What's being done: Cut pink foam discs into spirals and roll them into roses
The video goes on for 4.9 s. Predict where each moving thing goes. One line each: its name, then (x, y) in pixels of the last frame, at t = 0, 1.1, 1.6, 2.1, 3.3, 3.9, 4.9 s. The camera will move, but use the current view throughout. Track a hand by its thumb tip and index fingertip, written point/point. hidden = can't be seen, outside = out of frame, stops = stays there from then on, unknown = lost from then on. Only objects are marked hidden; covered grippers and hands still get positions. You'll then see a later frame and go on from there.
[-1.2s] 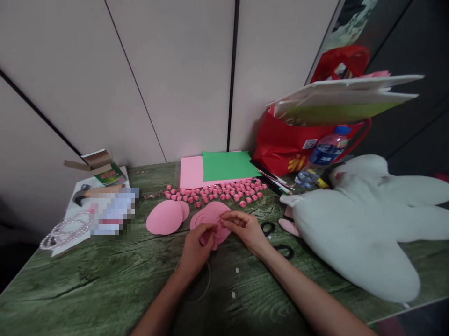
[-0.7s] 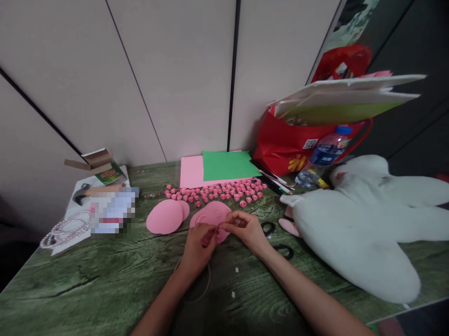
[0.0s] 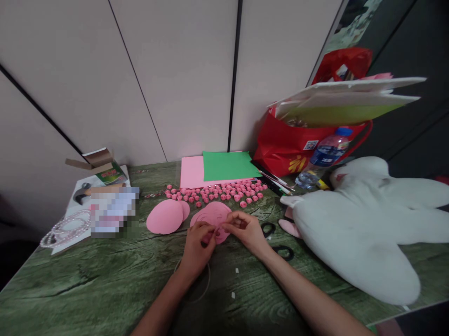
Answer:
right hand: (223, 228)/(226, 223) (222, 228)/(224, 223) (221, 228)/(222, 227) (220, 230)/(221, 231) (231, 223)/(229, 217) (229, 224)/(229, 219) (226, 221)/(223, 217)

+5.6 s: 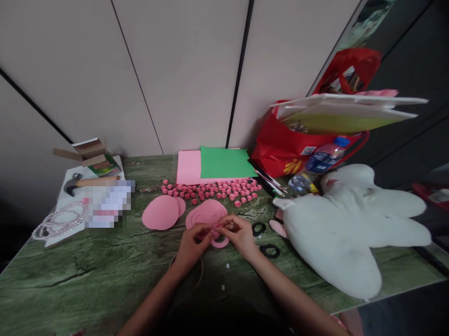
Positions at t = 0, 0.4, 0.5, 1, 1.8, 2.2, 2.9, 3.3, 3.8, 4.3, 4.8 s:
pink foam spiral rose: (217, 236) (214, 232) (214, 232) (214, 232) (210, 229) (215, 231) (215, 236) (209, 228) (214, 229) (214, 235) (216, 233)
left hand: (214, 233)/(217, 231) (210, 232)/(213, 228) (210, 232)/(215, 228) (214, 233)/(218, 231) (206, 226)/(205, 222) (216, 235)/(215, 230) (220, 240)/(220, 237) (206, 227)/(207, 226) (210, 230)/(209, 226) (221, 241)/(219, 229) (217, 236)/(217, 237)
right hand: (217, 231)/(220, 225) (217, 228)/(216, 223) (217, 229)/(217, 223) (213, 236)/(215, 230) (215, 230)/(218, 218) (220, 225)/(225, 211) (214, 233)/(215, 221) (213, 231)/(210, 222) (219, 225)/(222, 217) (215, 234)/(217, 223) (215, 228)/(216, 224)

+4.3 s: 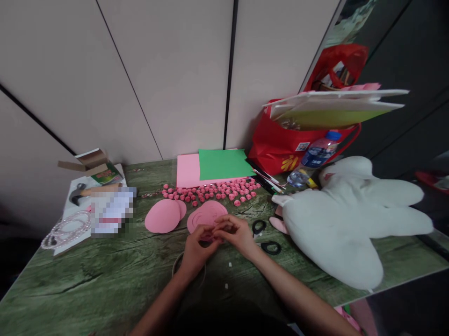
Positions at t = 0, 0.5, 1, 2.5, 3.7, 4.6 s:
pink foam spiral rose: (214, 234) (216, 233) (208, 233) (212, 233) (194, 234) (184, 219)
thin roll of tape: (189, 270) (189, 270) (189, 270) (189, 270) (191, 259) (190, 238)
left hand: (222, 240)/(219, 229) (217, 236)/(217, 236) (207, 227)/(206, 225) (211, 232)/(214, 226) (194, 237)/(196, 230) (181, 220)/(180, 215)
right hand: (215, 234)/(217, 223) (215, 228)/(216, 224) (210, 233)/(212, 236) (213, 229)/(212, 229) (202, 261)/(207, 259) (272, 247)/(255, 243)

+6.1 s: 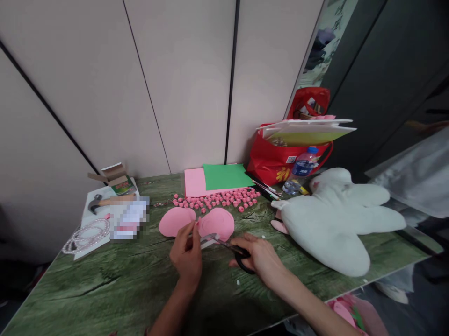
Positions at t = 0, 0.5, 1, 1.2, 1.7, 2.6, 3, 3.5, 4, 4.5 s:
pink foam spiral rose: (196, 225) (219, 247) (223, 238) (225, 234) stops
black-handled scissors: (235, 250) (257, 247) (258, 234) stops
thin roll of tape: (203, 245) (214, 258) stops
left hand: (195, 229)/(195, 222) (216, 248)/(222, 245) unknown
right hand: (231, 258)/(230, 250) (269, 253)/(252, 244) (254, 243)/(250, 244) (247, 243)/(245, 244) (247, 249)/(244, 246) (247, 248)/(245, 250) (230, 231)/(233, 237) (228, 231)/(229, 233) (226, 231)/(228, 232) (227, 231)/(231, 229)

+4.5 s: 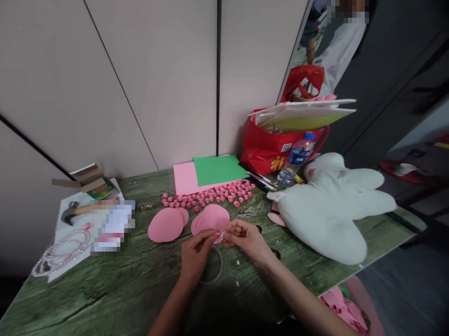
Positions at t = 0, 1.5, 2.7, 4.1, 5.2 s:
right hand: (222, 237)/(227, 232) (219, 233)/(215, 242) (226, 222)/(221, 228) (222, 232)/(218, 233) (221, 231)/(216, 234)

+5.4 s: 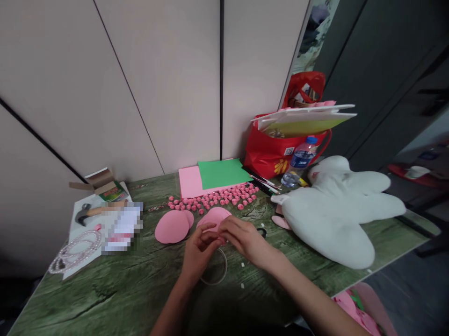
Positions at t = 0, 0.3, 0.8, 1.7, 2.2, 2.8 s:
pink foam spiral rose: (220, 239) (216, 237) (216, 237) (207, 235) (209, 235) (211, 233)
left hand: (222, 240)/(217, 227) (222, 242)/(215, 226) (224, 250)/(223, 232) (210, 233)/(212, 234) (210, 235)/(212, 232) (213, 236)/(216, 229)
right hand: (223, 235)/(218, 236) (224, 242)/(212, 241) (234, 251)/(218, 250) (210, 239)/(208, 239) (212, 238)/(206, 239) (216, 232)/(210, 234)

